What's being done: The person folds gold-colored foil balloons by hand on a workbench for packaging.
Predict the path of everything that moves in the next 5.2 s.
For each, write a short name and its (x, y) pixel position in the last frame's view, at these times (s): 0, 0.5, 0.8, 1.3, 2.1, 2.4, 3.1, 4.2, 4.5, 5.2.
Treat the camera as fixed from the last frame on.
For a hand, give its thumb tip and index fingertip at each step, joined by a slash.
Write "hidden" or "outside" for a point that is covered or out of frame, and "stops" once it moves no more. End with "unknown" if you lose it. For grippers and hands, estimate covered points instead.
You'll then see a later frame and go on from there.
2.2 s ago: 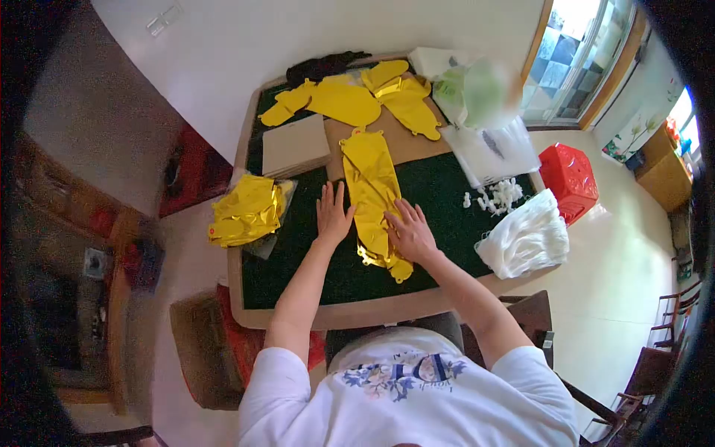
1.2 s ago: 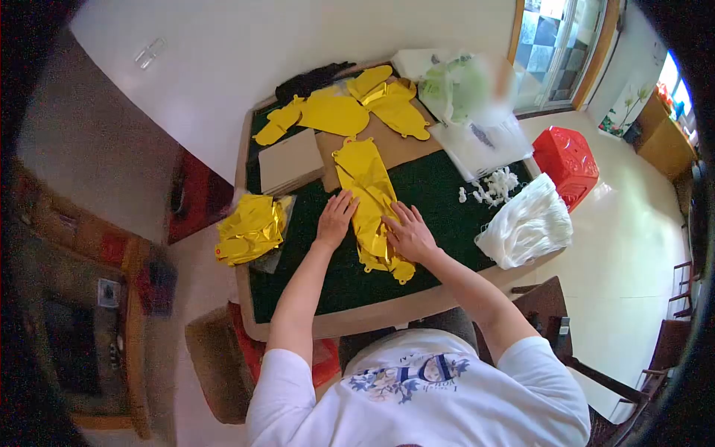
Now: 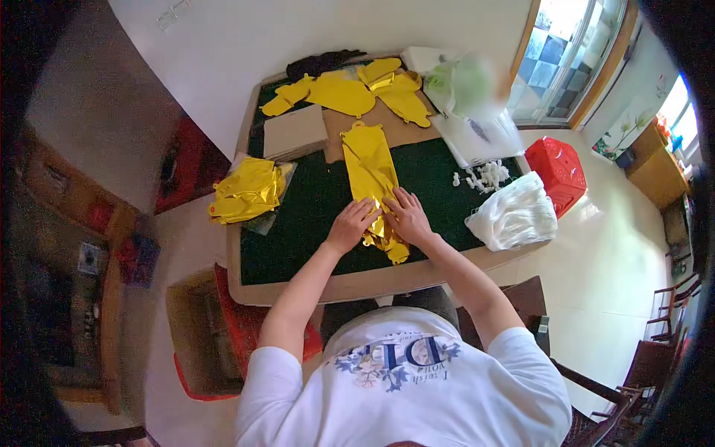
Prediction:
gold foil balloon: (372, 184) (375, 199) (382, 215) (380, 222) (375, 209) (373, 203) (378, 218) (379, 212) (378, 205) (375, 200)
left hand: (368, 221)/(378, 209) (368, 235)/(378, 222) (373, 255)/(383, 244) (375, 266)/(385, 257) (364, 256)/(365, 239) (366, 235)/(360, 232) (376, 263)/(380, 246) (372, 254)/(374, 245) (371, 236)/(368, 237) (370, 233)/(364, 228)
right hand: (389, 214)/(386, 198) (406, 222)/(393, 215) (418, 247)/(396, 239) (415, 257)/(398, 245) (403, 242)/(403, 236) (400, 236)/(404, 232) (409, 253)/(403, 238) (409, 253)/(405, 242) (404, 234)/(405, 227) (384, 228)/(385, 204)

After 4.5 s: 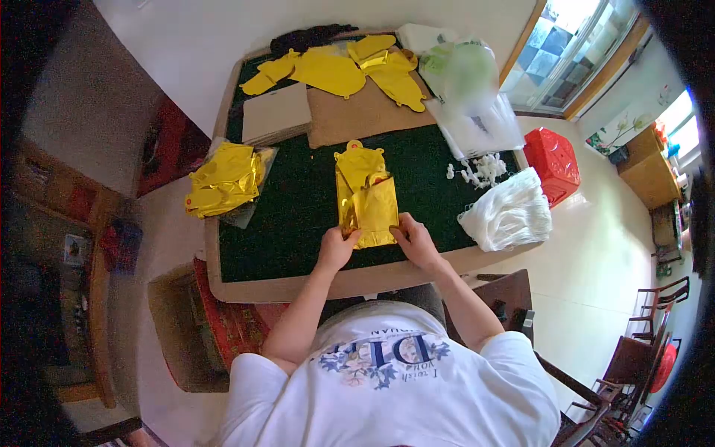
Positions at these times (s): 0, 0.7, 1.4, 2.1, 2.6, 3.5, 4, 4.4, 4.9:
left hand: (357, 232)/(353, 231) (356, 227)/(350, 221) (360, 229)/(354, 224) (359, 230)/(355, 227) (360, 230)/(353, 226) (357, 220)/(350, 220) stops
right hand: (393, 232)/(394, 224) (371, 224)/(373, 198) (394, 218)/(406, 196) (388, 205)/(397, 196) (383, 197)/(381, 200) (390, 199)/(392, 185) (389, 203)/(396, 185) (392, 199)/(399, 181) (382, 188)/(391, 177)

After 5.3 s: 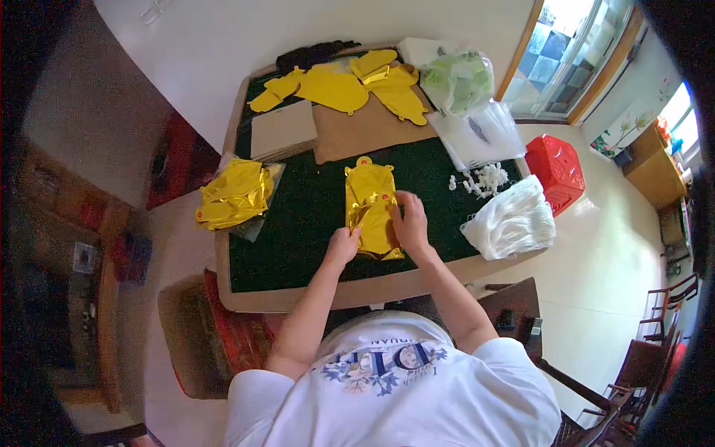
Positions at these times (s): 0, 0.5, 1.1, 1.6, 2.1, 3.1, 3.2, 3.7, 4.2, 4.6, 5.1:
left hand: (359, 228)/(355, 236) (359, 227)/(352, 234) (347, 243)/(341, 238) (347, 247)/(340, 239) (369, 258)/(373, 246) (372, 258)/(374, 245) (372, 257)/(374, 245) (371, 258)/(374, 245) (372, 259)/(375, 246) (339, 242)/(340, 234) (348, 188)/(346, 194)

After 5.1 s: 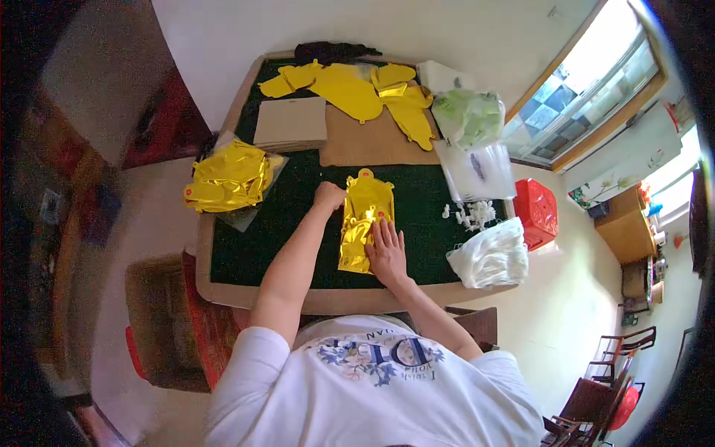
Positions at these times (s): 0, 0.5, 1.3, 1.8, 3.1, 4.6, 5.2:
left hand: (347, 196)/(343, 202) (338, 212)/(337, 204) (378, 191)/(369, 184) (374, 192)/(367, 187) (377, 198)/(384, 188) (334, 213)/(337, 199) (337, 207)/(339, 189)

